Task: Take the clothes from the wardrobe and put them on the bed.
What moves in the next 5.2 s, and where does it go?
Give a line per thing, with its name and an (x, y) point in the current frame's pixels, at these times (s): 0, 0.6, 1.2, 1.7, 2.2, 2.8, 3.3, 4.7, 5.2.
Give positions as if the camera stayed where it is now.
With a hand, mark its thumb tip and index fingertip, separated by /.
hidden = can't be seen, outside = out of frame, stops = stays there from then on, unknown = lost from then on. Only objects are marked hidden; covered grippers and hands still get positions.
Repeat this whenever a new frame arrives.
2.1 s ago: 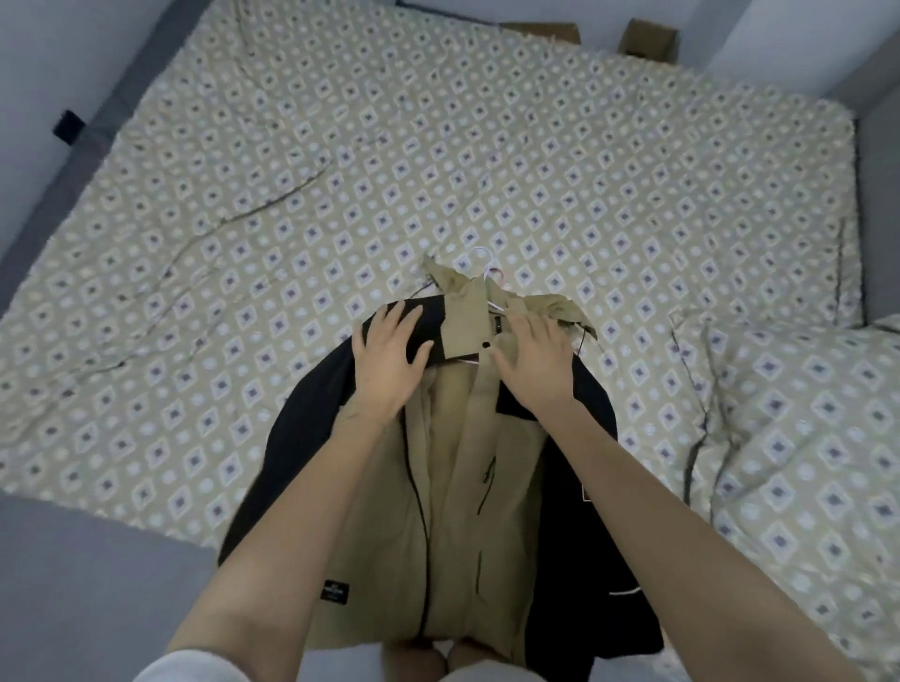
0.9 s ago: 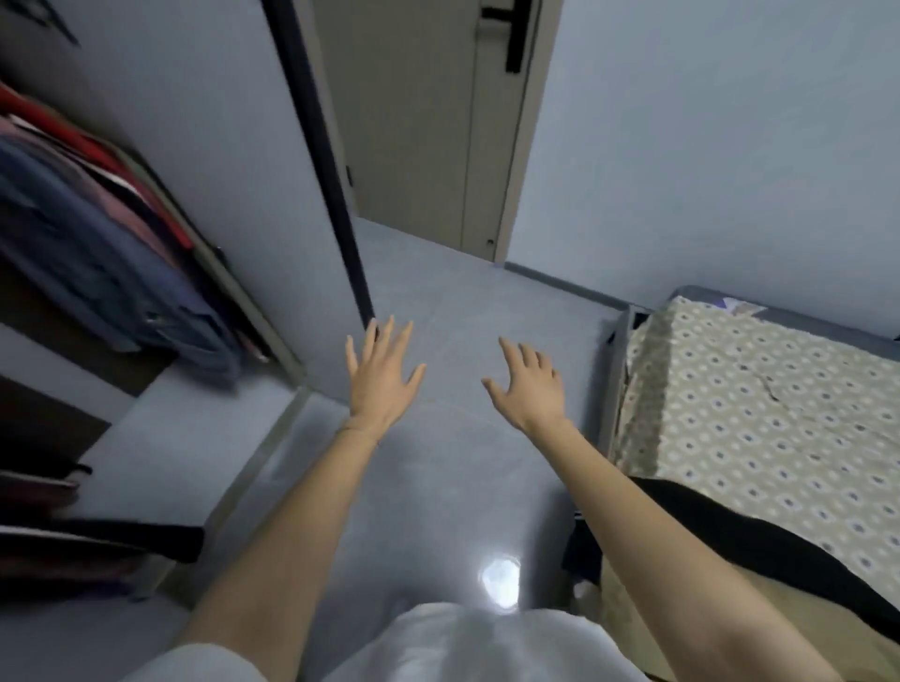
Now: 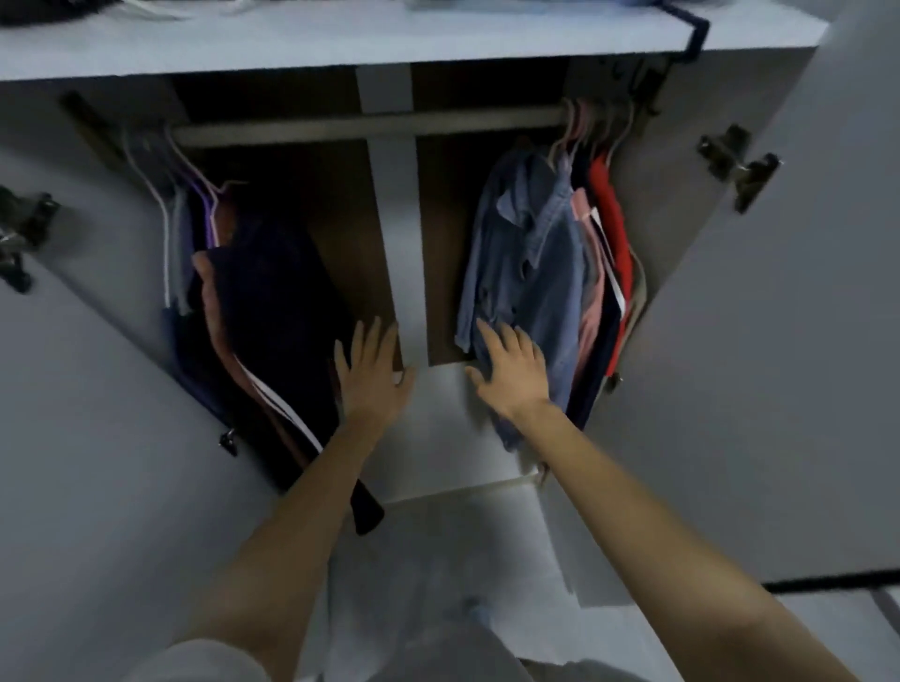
navy pants on a pink hanger: (278, 323) (278, 323) (282, 286) (287, 299) (386, 336) (486, 415) outside hidden hidden
left hand: (410, 362)/(390, 327) (269, 259)/(232, 222) (220, 229)/(227, 238) (252, 213)/(266, 218) (374, 263)/(384, 267) (491, 327)/(487, 331) (784, 633)/(778, 629) unknown
right hand: (469, 365)/(485, 317) (343, 253)/(347, 206) (316, 234)/(317, 190) (339, 231)/(348, 186) (429, 280)/(446, 249) (548, 374)/(558, 405) outside unknown

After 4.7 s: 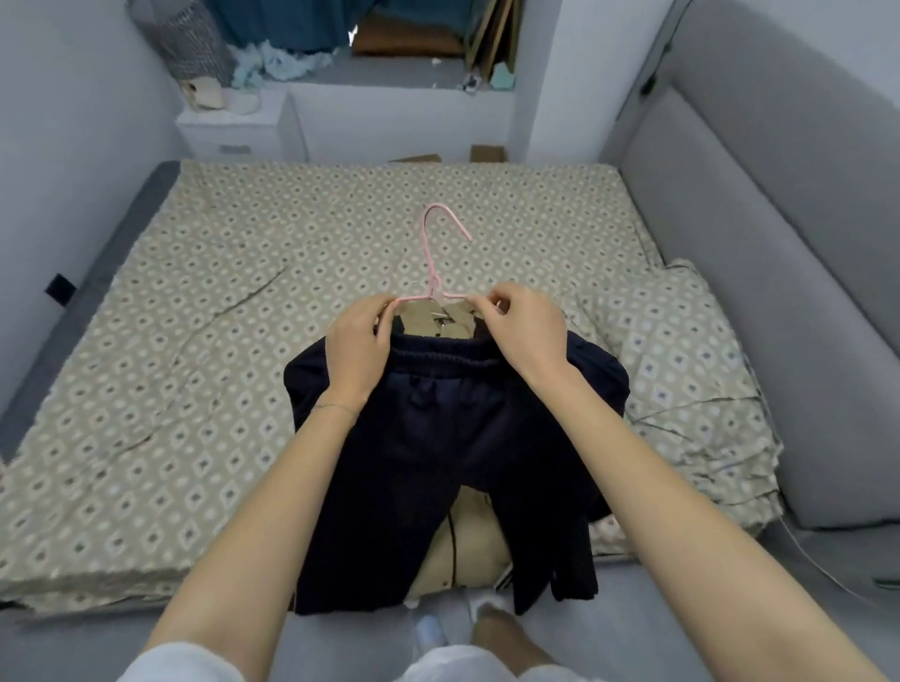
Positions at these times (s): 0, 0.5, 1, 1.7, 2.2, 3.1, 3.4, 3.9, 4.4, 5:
navy pants on a pink hanger: (453, 429) (449, 374) (439, 396) (431, 409) stops
left hand: (392, 304)/(398, 306) (403, 248)/(405, 259) (403, 280)/(405, 287) (375, 296)/(362, 279) (234, 422)/(201, 413) unknown
right hand: (471, 293)/(492, 322) (457, 241)/(466, 259) (451, 277)/(454, 288) (413, 285)/(419, 263) (273, 377)/(261, 337) unknown

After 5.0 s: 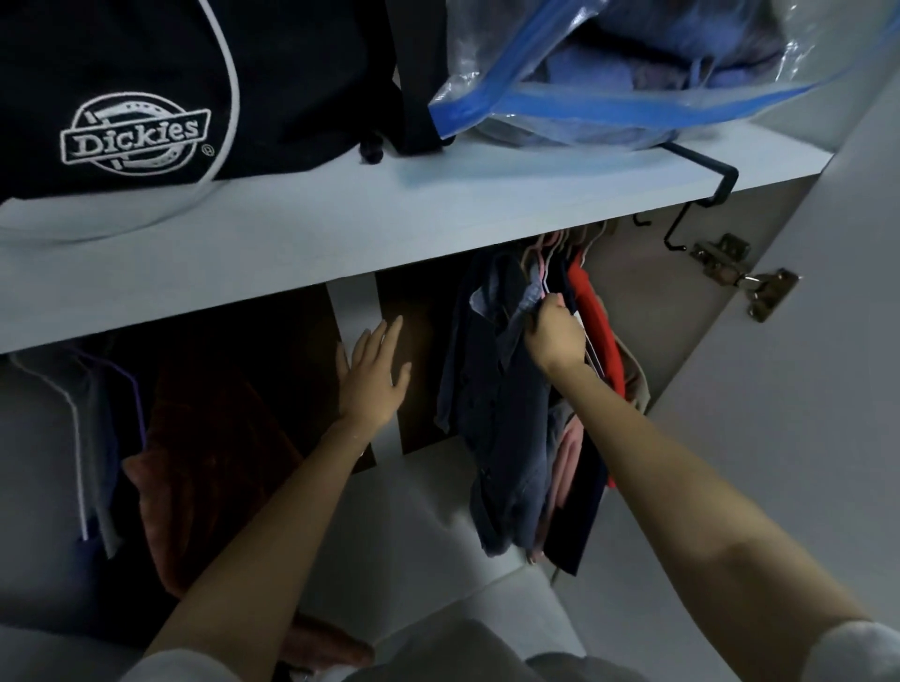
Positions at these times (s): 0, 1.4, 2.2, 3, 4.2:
blue denim jacket on a hanger: (503, 394) (526, 446) outside outside hidden
left hand: (405, 362)/(394, 320) (487, 327)/(471, 288) (659, 523)/(659, 507) outside unknown
right hand: (540, 318)/(547, 313) (554, 355)/(568, 361) outside unknown

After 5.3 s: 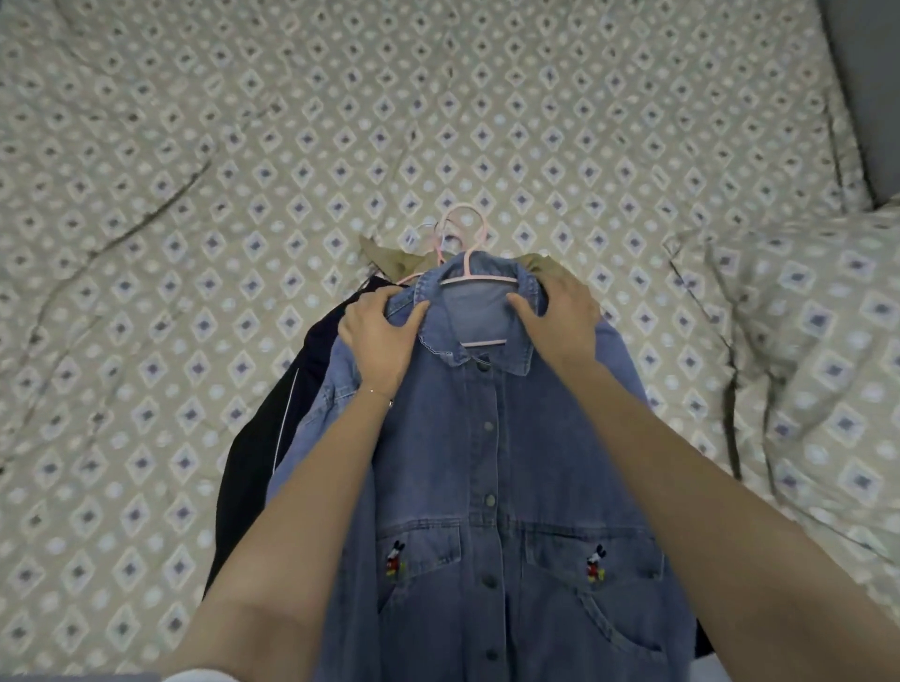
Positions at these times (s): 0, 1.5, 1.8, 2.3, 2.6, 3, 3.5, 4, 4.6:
blue denim jacket on a hanger: (485, 485) (486, 301) stops

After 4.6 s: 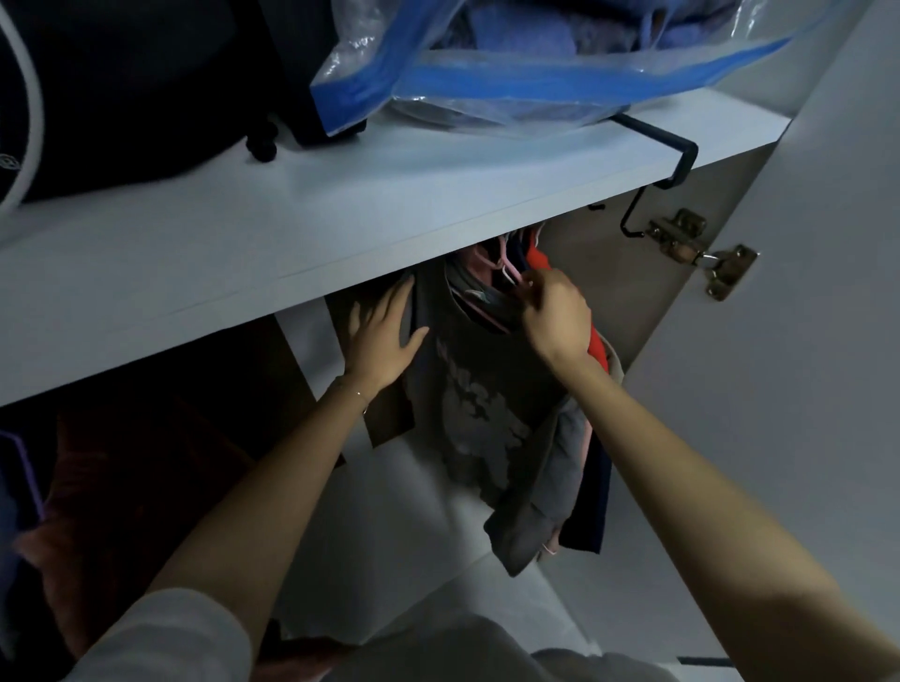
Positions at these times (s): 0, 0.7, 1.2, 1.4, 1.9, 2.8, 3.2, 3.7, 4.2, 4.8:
gray printed T-shirt on a pink hanger: (492, 408) (494, 413) (556, 502) (605, 570) outside outside hidden hidden outside hidden
left hand: (424, 324)/(407, 278) (443, 297)/(430, 262) (571, 382)/(553, 383) (643, 445)/(622, 442) outside unknown
right hand: (533, 296)/(525, 283) (577, 327)/(566, 305) (742, 478)/(744, 487) (848, 596)/(842, 602) outside unknown

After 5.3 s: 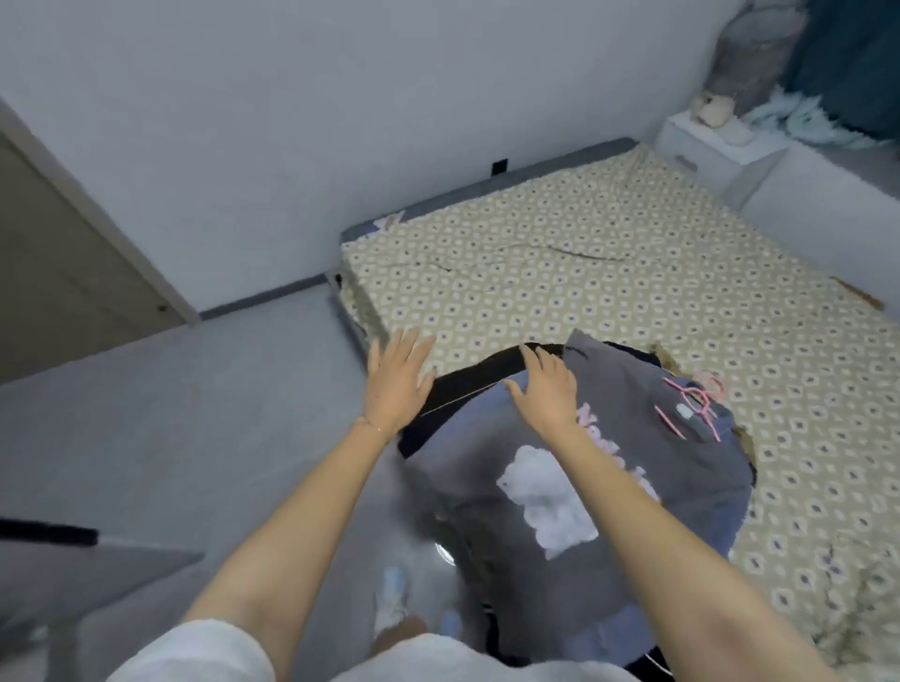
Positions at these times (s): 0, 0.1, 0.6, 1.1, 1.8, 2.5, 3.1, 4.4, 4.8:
left hand: (430, 369)/(429, 336) (366, 382)/(361, 345) outside outside unknown
right hand: (507, 379)/(525, 347) (445, 383)/(460, 346) (10, 571)/outside outside unknown

